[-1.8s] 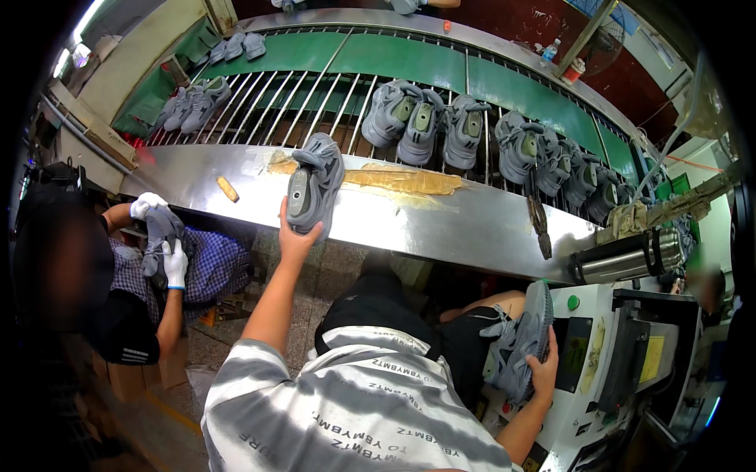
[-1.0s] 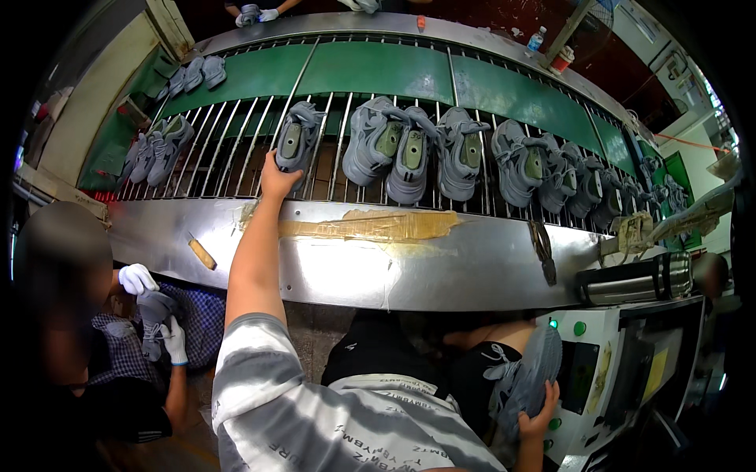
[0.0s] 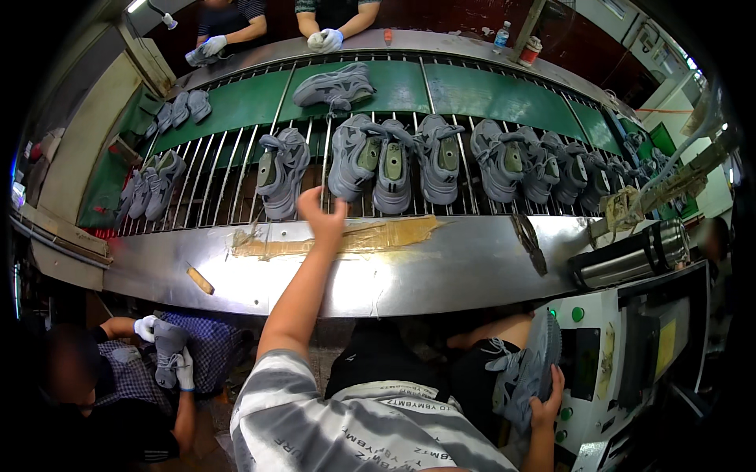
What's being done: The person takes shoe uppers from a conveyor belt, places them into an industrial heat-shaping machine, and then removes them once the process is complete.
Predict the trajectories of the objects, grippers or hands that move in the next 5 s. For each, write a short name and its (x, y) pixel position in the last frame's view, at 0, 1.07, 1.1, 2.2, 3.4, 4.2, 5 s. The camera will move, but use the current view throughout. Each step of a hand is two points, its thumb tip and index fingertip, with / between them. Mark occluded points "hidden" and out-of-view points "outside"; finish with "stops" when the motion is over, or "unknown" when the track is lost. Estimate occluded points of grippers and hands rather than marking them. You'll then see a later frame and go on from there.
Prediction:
gray sneaker with green last: (532, 368) (537, 383) (537, 384) (639, 433) (646, 433) hidden hidden
gray sneaker with green last: (352, 157) (341, 159) (342, 159) (378, 169) stops
gray sneaker with green last: hidden hidden hidden (649, 328) (649, 328) (665, 348) (298, 288)
left hand: (338, 201)/(316, 186) (340, 153)/(335, 131) (341, 154)/(335, 131) (466, 282)/(467, 281) (503, 320)/(500, 320) (420, 326)/(422, 324) (303, 320)/(279, 305)
right hand: (532, 398)/(553, 367) (535, 400)/(550, 375) (535, 401)/(550, 377) (635, 425)/(641, 426) (578, 399)/(585, 398) (651, 341)/(660, 360) (481, 326)/(475, 301)

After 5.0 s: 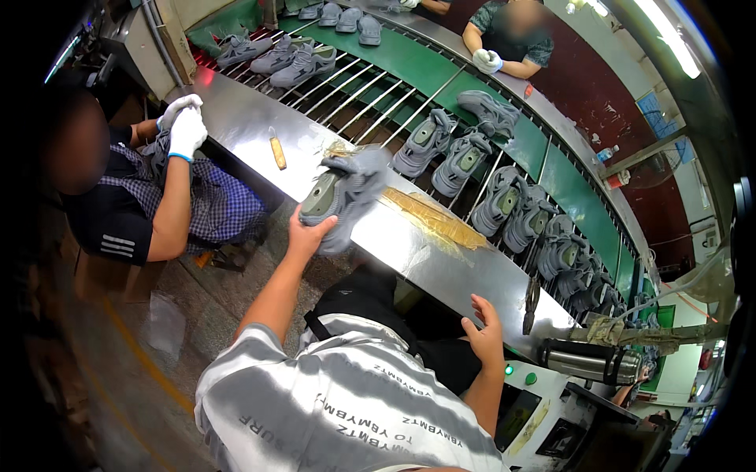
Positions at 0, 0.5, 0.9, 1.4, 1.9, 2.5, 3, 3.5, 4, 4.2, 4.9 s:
gray sneaker with green last: (345, 197) (374, 134) (393, 113) (409, 126) stops
gray sneaker with green last: (489, 113) (489, 113) (489, 113) (492, 112) (504, 118) (478, 353) (505, 403) (556, 460) (557, 445) (561, 444) (552, 432)
left hand: (336, 221)/(323, 197) (374, 151)/(354, 132) (390, 128)/(372, 109) (499, 131)/(486, 126) (507, 111)/(500, 115) (496, 341)/(480, 328) (511, 436)/(530, 418) (453, 284)/(446, 285) (455, 286)/(447, 286) (473, 294)/(470, 292) (464, 302)/(464, 304)
right hand: (466, 319)/(473, 296) (470, 328)/(474, 319) (490, 301)/(492, 299) (496, 297)/(497, 301) (499, 296)/(500, 299) (496, 336)/(478, 331) (512, 424)/(516, 395) (574, 466)/outside (577, 438)/(575, 452) (560, 443)/(563, 451) outside

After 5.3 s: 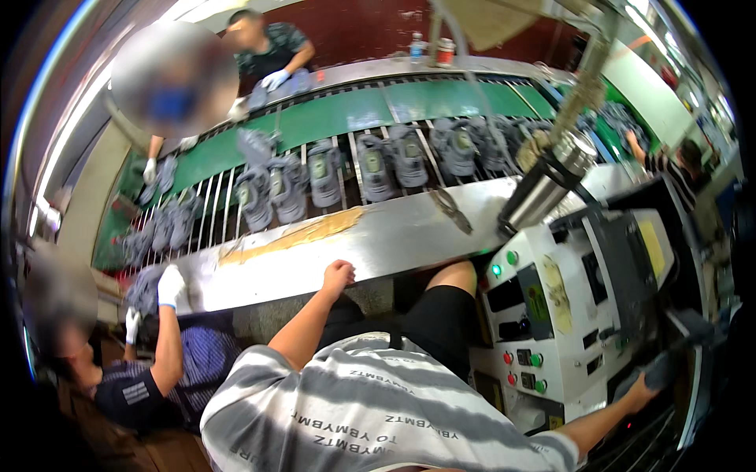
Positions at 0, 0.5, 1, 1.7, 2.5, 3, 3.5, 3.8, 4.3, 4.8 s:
gray sneaker with green last: (667, 366) (585, 331) (237, 271) (234, 207) (238, 201) stops
gray sneaker with green last: (256, 147) (256, 147) (256, 147) (256, 147) (264, 149) (278, 128) (390, 264) (452, 303) (498, 380) (634, 408)
left hand: (349, 266)/(352, 267) (402, 320)/(409, 294) (242, 293)/(232, 287) (238, 220)/(220, 217) (264, 145)/(254, 160) (269, 125)/(280, 131) (358, 257)/(400, 260) (379, 260)/(422, 275) (530, 324)/(531, 333) (476, 339)/(477, 340)
right hand: (645, 375)/(657, 385) (567, 359)/(576, 339) (324, 289)/(310, 251) (413, 262)/(411, 250) (409, 244)/(409, 243) (404, 238)/(407, 238) (415, 231)/(386, 224) (510, 285)/(497, 284) (517, 394)/(503, 363) (642, 422)/(655, 421)

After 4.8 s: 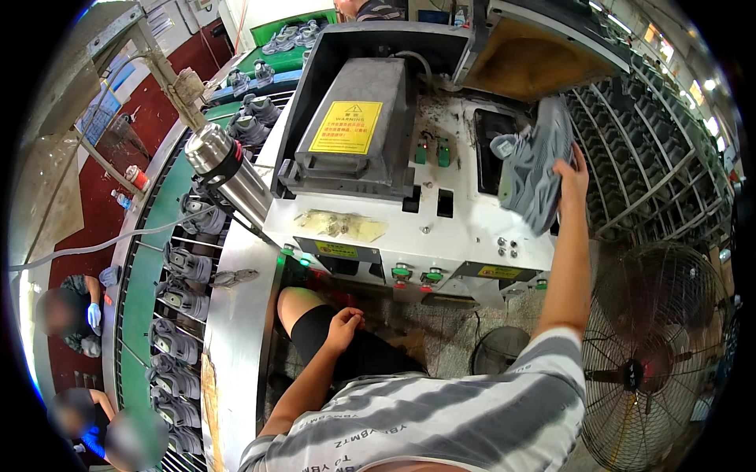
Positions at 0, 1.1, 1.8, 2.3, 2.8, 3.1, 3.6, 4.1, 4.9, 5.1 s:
gray sneaker with green last: hidden hidden (356, 133) (373, 126) (387, 129) (268, 242) outside outside (175, 444) (179, 442)
gray sneaker with green last: (535, 165) (513, 147) stops
left hand: (359, 315)/(362, 314) (437, 285)/(439, 285) outside (279, 443)/(287, 449) (292, 390)/(294, 388) (279, 380)/(259, 358) outside outside (203, 445)/(201, 456) (219, 424)/(219, 423)
right hand: (558, 164)/(569, 143) (556, 277)/(555, 289) (352, 176)/(358, 163) (358, 108)/(389, 96) (372, 145)/(419, 131) (301, 262)/(286, 243) (246, 398)/(239, 398) (247, 351)/(246, 350) (249, 344)/(249, 343) (257, 335)/(256, 333)

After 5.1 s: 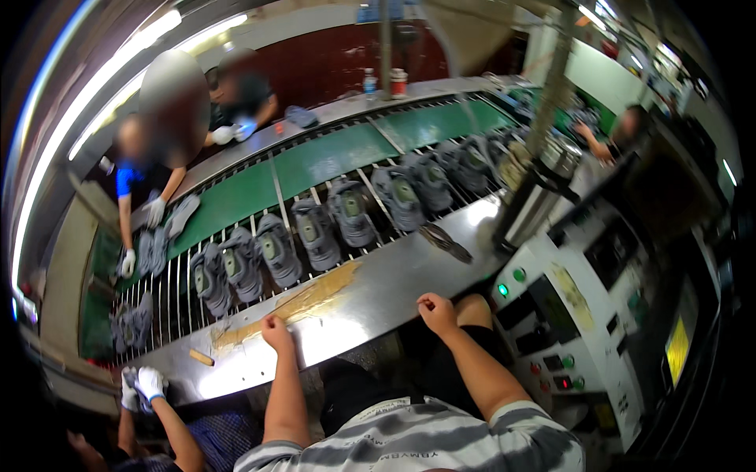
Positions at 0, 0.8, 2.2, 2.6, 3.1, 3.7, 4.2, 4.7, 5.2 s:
gray sneaker with green last: (669, 341) (669, 341) (669, 341) (669, 341) (673, 340) (683, 355) (570, 315) (239, 373) (218, 330)
left hand: (275, 317)/(275, 316) (387, 288)/(382, 291) (380, 293)/(376, 298) (380, 291)/(376, 296) (378, 293)/(374, 296) (391, 309)/(388, 310) (474, 373)/(474, 340) (252, 389)/(236, 386) (241, 337)/(221, 346)
right hand: (421, 303)/(421, 301) (604, 347)/(606, 349) (628, 249)/(633, 255) (623, 254)/(625, 260) (663, 313)/(679, 312) (669, 354)/(683, 367) (568, 350)/(565, 324) (386, 351)/(371, 338) (352, 304)/(351, 301)

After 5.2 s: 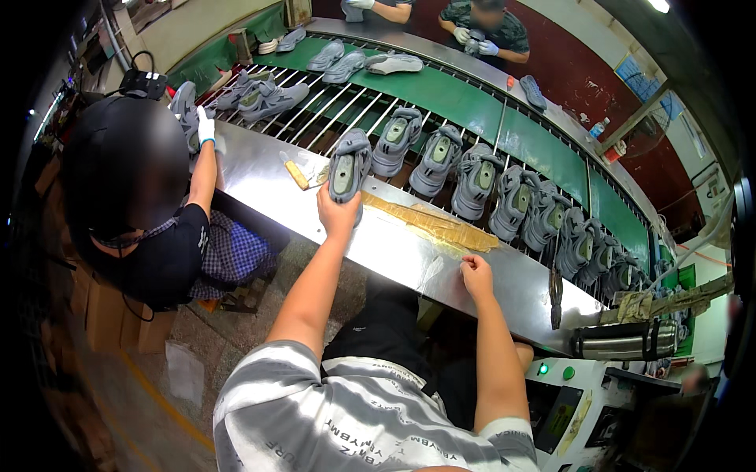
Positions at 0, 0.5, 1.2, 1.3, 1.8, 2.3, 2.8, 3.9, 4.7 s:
gray sneaker with green last: (347, 169) (355, 129) (361, 118) stops
left hand: (357, 193)/(329, 182) (358, 143)/(337, 129) (354, 135)/(336, 124) (354, 139)/(331, 128) (423, 240)/(414, 219) (420, 235)/(417, 221) (415, 228)/(401, 208) (424, 230)/(419, 215) (636, 267)/(633, 262)
right hand: (464, 265)/(464, 261) (464, 264)/(465, 266) (459, 263)/(461, 265) (459, 263)/(461, 265) (455, 257)/(457, 260) (504, 334)/(504, 328) (520, 373)/(524, 363) (508, 378)/(514, 367) (518, 379)/(518, 372)

